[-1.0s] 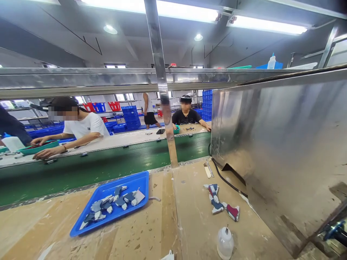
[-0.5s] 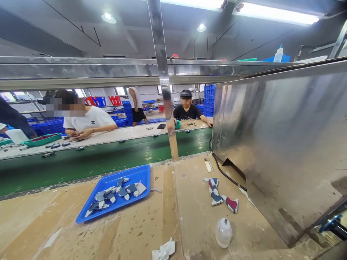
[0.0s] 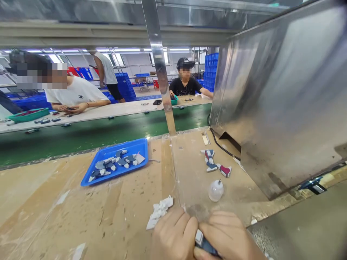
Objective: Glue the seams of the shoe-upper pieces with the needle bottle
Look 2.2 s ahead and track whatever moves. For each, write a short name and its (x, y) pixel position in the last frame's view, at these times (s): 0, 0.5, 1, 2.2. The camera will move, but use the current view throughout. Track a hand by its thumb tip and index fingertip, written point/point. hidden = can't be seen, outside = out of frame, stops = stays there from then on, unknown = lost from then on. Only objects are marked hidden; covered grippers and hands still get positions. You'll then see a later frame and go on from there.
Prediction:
blue, white and maroon shoe-upper piece: (205, 243) (207, 248) (210, 243) (213, 238)
right hand: (199, 243)/(204, 251) (195, 252)/(195, 244) (195, 245)/(195, 227) outside/(212, 203)

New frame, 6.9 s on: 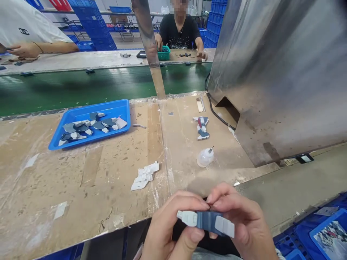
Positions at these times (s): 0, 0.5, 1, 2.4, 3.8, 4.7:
translucent needle glue bottle: (205, 157) (205, 157) (205, 157) (205, 157) (216, 161) (213, 159)
blue, white and maroon shoe-upper piece: (207, 222) (196, 233) (193, 240) (184, 194) (186, 185) (193, 199)
left hand: (204, 235)/(210, 213) (200, 251)/(204, 231) (199, 258)/(201, 232) (179, 191)/(183, 185) (181, 190)/(191, 179) (190, 204)/(191, 193)
right hand: (239, 241)/(216, 212) (210, 243)/(208, 221) (205, 248)/(201, 230) (190, 193)/(184, 185) (205, 165)/(208, 156) (197, 204)/(193, 192)

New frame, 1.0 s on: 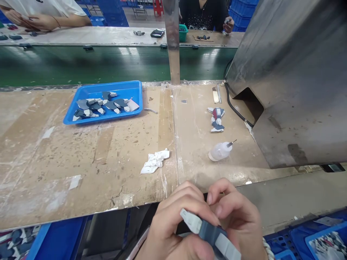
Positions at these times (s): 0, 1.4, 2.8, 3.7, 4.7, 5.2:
translucent needle glue bottle: (221, 151) (221, 151) (232, 155) (228, 153) (228, 153) (233, 156)
blue, white and maroon shoe-upper piece: (210, 233) (194, 184) (197, 176) (204, 190) (187, 177) (185, 178)
left hand: (223, 257)/(219, 227) (189, 180)/(194, 175) (190, 180)/(202, 171) (200, 195)/(201, 184) (188, 183)/(189, 169) (184, 183)/(188, 177)
right hand: (224, 244)/(217, 224) (199, 183)/(195, 175) (217, 158)/(221, 149) (208, 196)/(204, 183) (239, 173)/(249, 168) (222, 164)/(223, 151)

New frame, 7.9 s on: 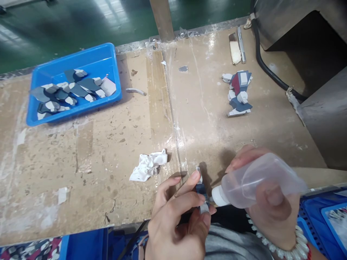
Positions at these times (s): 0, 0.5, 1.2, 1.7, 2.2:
translucent needle glue bottle: (257, 182) (257, 181) (287, 184) (288, 184) (295, 184)
blue, white and maroon shoe-upper piece: (201, 190) (201, 190) (200, 191) (200, 190) (196, 185)
left hand: (187, 209)/(200, 202) (190, 208)/(200, 202) (201, 200)/(202, 207) (202, 195)/(202, 203) (187, 202)/(199, 203)
right hand: (261, 186)/(238, 171) (269, 179)/(238, 171) (331, 201)/(273, 170) (315, 196)/(273, 171) (304, 187)/(272, 170)

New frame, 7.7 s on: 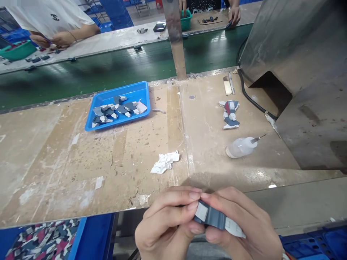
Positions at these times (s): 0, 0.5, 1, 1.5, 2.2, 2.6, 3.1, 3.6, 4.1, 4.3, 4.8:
blue, white and maroon shoe-upper piece: (216, 218) (224, 209) (227, 216) (215, 214) (210, 214) (210, 216) (214, 208) (231, 188) (233, 219) (232, 219) (225, 218)
left hand: (201, 224)/(201, 211) (200, 230)/(208, 206) (200, 231)/(212, 218) (184, 208)/(203, 204) (202, 213)/(196, 219) (198, 213)/(192, 229) (209, 212)/(198, 219) (214, 213)/(208, 217) (210, 206)/(214, 215) (207, 204)/(213, 213) (214, 208)/(214, 212)
right hand: (208, 237)/(200, 204) (206, 219)/(205, 194) (211, 216)/(209, 204) (207, 209)/(203, 201) (197, 210)/(198, 209) (196, 212)/(197, 213) (200, 216)/(200, 208) (235, 178)/(228, 200) (222, 222)/(217, 207) (219, 213)/(216, 204) (214, 215)/(210, 203)

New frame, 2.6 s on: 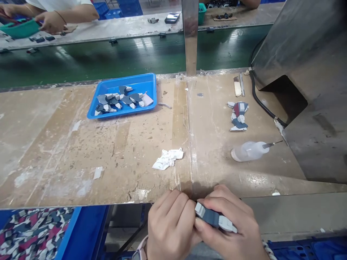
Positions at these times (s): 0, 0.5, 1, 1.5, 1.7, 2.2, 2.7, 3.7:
blue, white and maroon shoe-upper piece: (213, 218) (218, 211) (240, 192) (239, 224) (238, 224) (229, 222) (229, 222) outside
left hand: (201, 214)/(193, 229) (213, 214)/(200, 220) (219, 216)/(212, 219) (213, 208)/(217, 218) (210, 205)/(215, 215) (217, 211)/(216, 215) (218, 210)/(214, 216) outside
right hand: (199, 213)/(200, 213) (202, 217)/(203, 209) (245, 182)/(235, 204) (231, 228)/(224, 210) (226, 217)/(223, 207) (218, 218)/(215, 205) (222, 219)/(220, 206) unknown

